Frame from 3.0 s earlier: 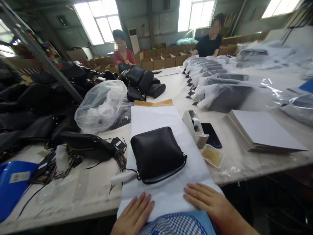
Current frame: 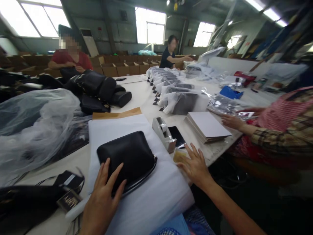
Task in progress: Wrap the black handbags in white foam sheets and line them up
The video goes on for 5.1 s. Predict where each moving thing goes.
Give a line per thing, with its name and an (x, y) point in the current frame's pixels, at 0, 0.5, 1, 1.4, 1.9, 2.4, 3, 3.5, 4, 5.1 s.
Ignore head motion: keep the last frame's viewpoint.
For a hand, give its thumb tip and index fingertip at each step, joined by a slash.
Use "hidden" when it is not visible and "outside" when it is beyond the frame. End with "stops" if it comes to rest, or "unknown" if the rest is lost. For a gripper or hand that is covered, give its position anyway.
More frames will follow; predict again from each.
black handbag: (126, 160) (125, 157) (123, 154) (121, 160) (119, 160) (123, 166) stops
white foam sheet: (134, 170) (134, 170) (134, 170) (134, 170) (123, 156) (116, 161) (125, 186) (129, 191) (132, 192) (135, 192)
left hand: (120, 183)/(118, 166) (206, 161)/(207, 154) (129, 159)/(131, 147) (124, 158)/(127, 145) (125, 158)/(126, 145) (101, 135)/(104, 119) (105, 161)/(112, 154) (101, 170)/(110, 161) (102, 174)/(112, 166) (124, 175)/(125, 160)
right hand: (176, 161)/(177, 155) (170, 158)/(171, 156) (154, 134)/(148, 132) (127, 129)/(127, 120) (125, 124)/(125, 125) (126, 135)/(121, 132) (134, 142)/(133, 143) (144, 134)/(139, 136) (151, 147)/(151, 150) (161, 216)/(156, 204)

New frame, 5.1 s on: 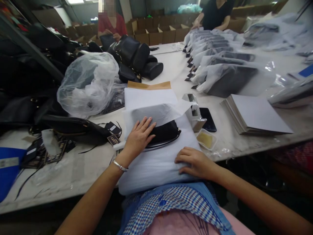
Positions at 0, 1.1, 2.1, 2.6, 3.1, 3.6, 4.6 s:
white foam sheet: (159, 150) (159, 151) (156, 135) (155, 126) stops
left hand: (153, 135)/(156, 124) (156, 145)/(158, 125) (156, 130)/(155, 120) (151, 124)/(147, 124) (146, 117)/(144, 120) (145, 117)/(144, 119) (144, 114)/(144, 118)
right hand: (179, 173)/(176, 164) (173, 140)/(171, 137) (172, 124)/(166, 124) (164, 112)/(167, 112) (164, 110)/(165, 110) (172, 115)/(171, 114) (166, 108)/(166, 110)

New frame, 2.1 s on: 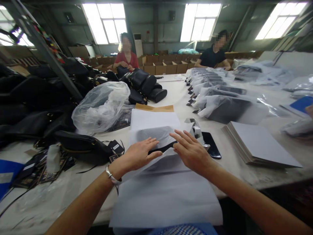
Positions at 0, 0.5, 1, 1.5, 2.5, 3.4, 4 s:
white foam sheet: (161, 160) (162, 151) stops
left hand: (161, 154)/(160, 143) (157, 147)/(152, 147) (151, 139)/(149, 141) (150, 139)/(149, 141) (150, 137)/(150, 140) (161, 148)/(164, 140) (161, 150)/(164, 140)
right hand: (177, 149)/(171, 148) (169, 135)/(171, 135) (169, 133)/(169, 133) (177, 139)/(175, 138) (171, 131)/(170, 133) (171, 131)/(172, 130) (203, 138)/(200, 141)

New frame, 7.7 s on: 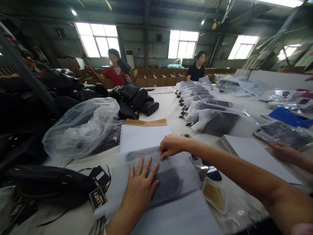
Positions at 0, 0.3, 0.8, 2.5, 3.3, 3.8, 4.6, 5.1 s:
black handbag: (155, 178) (155, 178) (155, 178) (155, 178) (155, 178) (155, 178) (155, 173) (161, 169)
white foam sheet: (155, 178) (154, 177) (155, 175) hidden (152, 181) (151, 179) (156, 170) (163, 166)
piece of clear tape: hidden hidden hidden (208, 180) (161, 165) (140, 157) hidden hidden
right hand: (162, 159)/(164, 156) (161, 158)/(163, 150) (179, 136)/(178, 135) (210, 176)/(209, 180) (163, 173)/(164, 172) (143, 162)/(145, 155) (161, 191)/(157, 170) (160, 189)/(154, 177)

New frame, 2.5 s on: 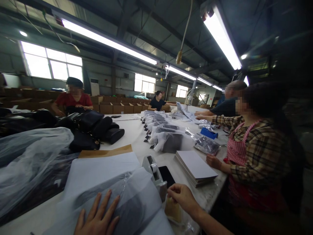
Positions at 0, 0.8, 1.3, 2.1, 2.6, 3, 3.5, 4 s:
black handbag: (112, 208) (112, 208) (112, 208) (114, 209) (122, 203) (126, 198) (104, 178) (116, 159)
white foam sheet: hidden (113, 218) (114, 219) (116, 205) (124, 199) (128, 195) (103, 176) (114, 160)
piece of clear tape: (167, 195) (120, 192) (96, 194) hidden hidden hidden hidden hidden
right hand: (167, 190)/(168, 195) (122, 200)/(123, 200) (99, 200)/(103, 190) (121, 228)/(116, 203) (121, 231)/(114, 216) (119, 229)/(113, 210) (119, 175)/(118, 158) (140, 151)/(137, 144)

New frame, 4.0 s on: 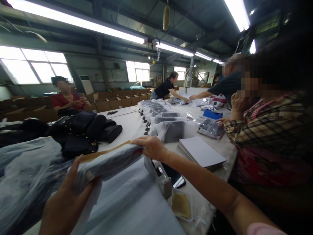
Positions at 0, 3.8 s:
black handbag: (108, 164) (165, 142)
white foam sheet: (108, 164) (162, 139)
right hand: (135, 152)/(130, 143) (190, 185)/(185, 183)

